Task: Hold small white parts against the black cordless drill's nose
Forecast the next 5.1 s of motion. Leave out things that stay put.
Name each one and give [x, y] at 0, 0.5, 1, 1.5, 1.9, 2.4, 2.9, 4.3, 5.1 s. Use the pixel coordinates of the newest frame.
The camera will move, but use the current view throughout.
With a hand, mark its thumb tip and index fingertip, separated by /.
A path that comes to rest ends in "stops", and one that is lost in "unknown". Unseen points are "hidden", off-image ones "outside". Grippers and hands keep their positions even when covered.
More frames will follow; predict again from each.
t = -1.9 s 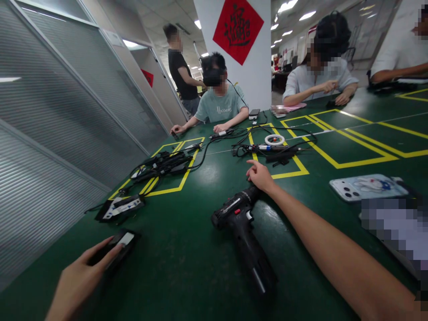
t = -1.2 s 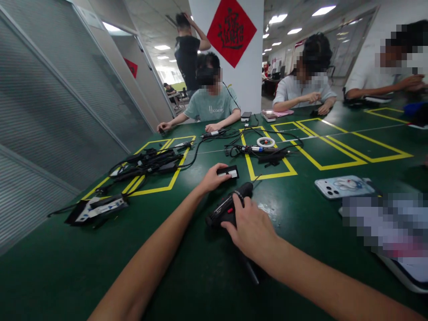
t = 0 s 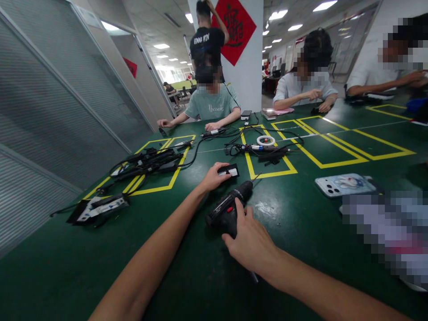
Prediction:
black cordless drill: [233, 220] [234, 220] [209, 203] [169, 204] [168, 201] [176, 201] [181, 202] [187, 204] [187, 203]
left hand: [231, 175]/[230, 165] [220, 166]/[219, 159] [164, 211]/[192, 198] [180, 204]/[184, 183] [186, 203]/[189, 192] [193, 205]/[197, 189] [190, 204]/[200, 197] [197, 209]/[205, 201] [198, 208]/[206, 200]
right hand: [226, 234]/[238, 197] [229, 233]/[239, 197] [204, 228]/[213, 184] [197, 216]/[185, 199] [226, 173]/[229, 159] [227, 176]/[225, 165] [230, 171]/[230, 162] stops

